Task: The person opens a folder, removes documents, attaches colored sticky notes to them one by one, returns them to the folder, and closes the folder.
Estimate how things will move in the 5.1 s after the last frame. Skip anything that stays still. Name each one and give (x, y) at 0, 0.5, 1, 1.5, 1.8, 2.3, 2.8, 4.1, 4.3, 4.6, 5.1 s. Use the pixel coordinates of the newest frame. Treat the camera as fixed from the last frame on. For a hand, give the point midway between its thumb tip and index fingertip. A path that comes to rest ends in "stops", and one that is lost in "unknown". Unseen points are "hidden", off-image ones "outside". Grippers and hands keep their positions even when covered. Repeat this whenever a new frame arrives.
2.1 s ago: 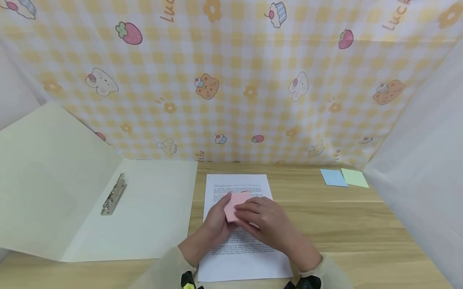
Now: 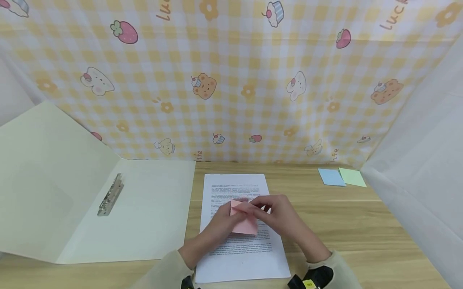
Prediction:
pink sticky note pad: (245, 224) (245, 222) (246, 216) (248, 218) (246, 220) (254, 223) (286, 219) (305, 228) stops
single pink sticky note: (242, 207) (243, 205) (244, 202) (247, 199) (243, 198) (242, 198) (231, 184) (228, 198) (227, 198) (230, 199) (233, 205)
left hand: (247, 207) (244, 209) (244, 205) (240, 203) (237, 200) (232, 195) (224, 188) (221, 202) (221, 203) stops
right hand: (244, 211) (246, 206) (245, 211) (249, 215) (249, 218) (259, 225) (290, 221) (315, 229) (308, 221) (272, 214) (237, 202)

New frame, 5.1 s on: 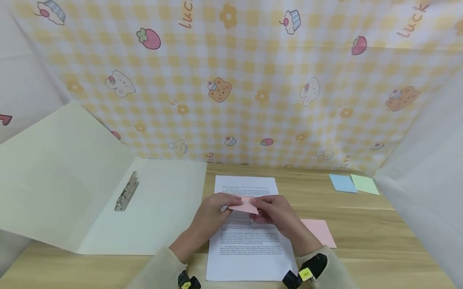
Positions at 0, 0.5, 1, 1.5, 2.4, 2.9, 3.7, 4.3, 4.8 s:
single pink sticky note: (244, 206) (240, 208) (233, 215) (233, 216) (235, 217) (231, 217) (229, 217) (235, 218) (235, 218)
left hand: (235, 206) (221, 196) (215, 203) (218, 204) (225, 216) stops
right hand: (248, 204) (245, 201) (240, 207) (240, 210) (240, 210) (226, 209) (222, 215) (236, 218) (278, 198)

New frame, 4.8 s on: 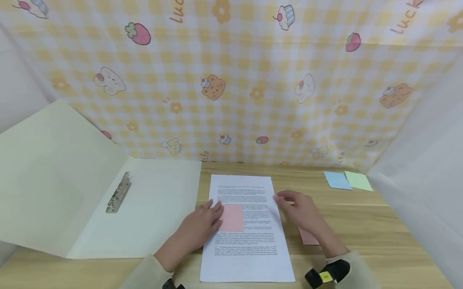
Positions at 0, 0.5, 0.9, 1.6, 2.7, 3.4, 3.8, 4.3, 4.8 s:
blue sticky note pad: (337, 181) (337, 181) (336, 179) (335, 192) (336, 195) (340, 195) (321, 201) (288, 206) (282, 213)
left hand: (220, 217) (219, 217) (219, 217) (219, 218) (219, 218) (219, 218) (225, 213) (278, 211) (279, 216)
right hand: (273, 197) (317, 188) (330, 190) (332, 203) (340, 202) (330, 194) (310, 194) (288, 193) (282, 198)

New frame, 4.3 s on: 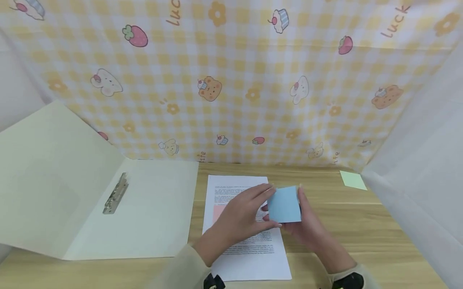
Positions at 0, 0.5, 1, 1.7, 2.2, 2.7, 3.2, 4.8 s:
blue sticky note pad: (284, 205) (278, 212) (279, 214) (277, 222) (273, 229) (273, 227) (291, 224) (339, 229)
single blue sticky note: hidden hidden (279, 206) (274, 203) (266, 205) (260, 199) (244, 181) (250, 187)
left hand: (275, 210) (275, 214) (273, 217) (266, 203) (259, 200) (251, 193) (234, 178) (246, 191)
right hand: (284, 192) (278, 197) (277, 197) (264, 214) (262, 223) (261, 225) (283, 225) (337, 216)

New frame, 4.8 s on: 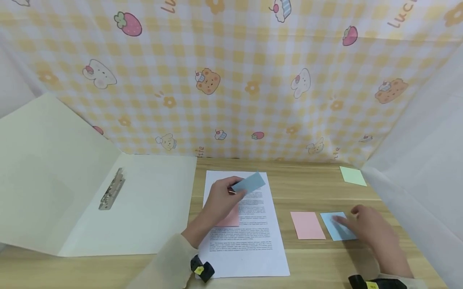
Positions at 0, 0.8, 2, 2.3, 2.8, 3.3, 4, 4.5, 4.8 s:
single blue sticky note: (249, 184) (261, 198) (252, 197) (246, 194) stops
left hand: (245, 188) (252, 199) (237, 189) (231, 186) (233, 187) (233, 187) (237, 195) (234, 182) (238, 192)
right hand: (337, 213) (265, 194) (260, 189) (253, 185) (253, 188) (253, 186) (253, 191) (248, 193) (246, 191)

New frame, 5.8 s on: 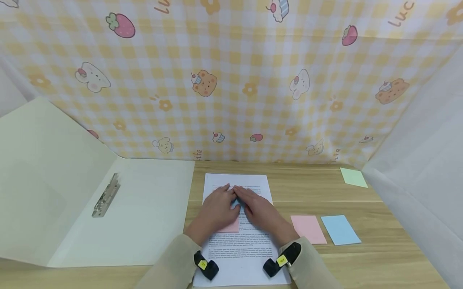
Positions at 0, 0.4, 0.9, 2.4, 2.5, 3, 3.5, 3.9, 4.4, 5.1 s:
single pink sticky note: (231, 226) (231, 226) (231, 226) (231, 226) (231, 226) (231, 226) (222, 230) (222, 232) hidden hidden
printed white paper sheet: (239, 226) (239, 226) (239, 226) (239, 226) (239, 226) (238, 226) (235, 225) (227, 222) (213, 209) (181, 211)
left hand: (237, 199) (236, 197) (236, 198) (265, 240) (267, 242) (267, 241) (257, 227) (245, 220) (212, 215) (162, 214)
right hand: (235, 199) (239, 198) (253, 198) (267, 234) (267, 234) (272, 228) (274, 222) (257, 237) (257, 237) unknown

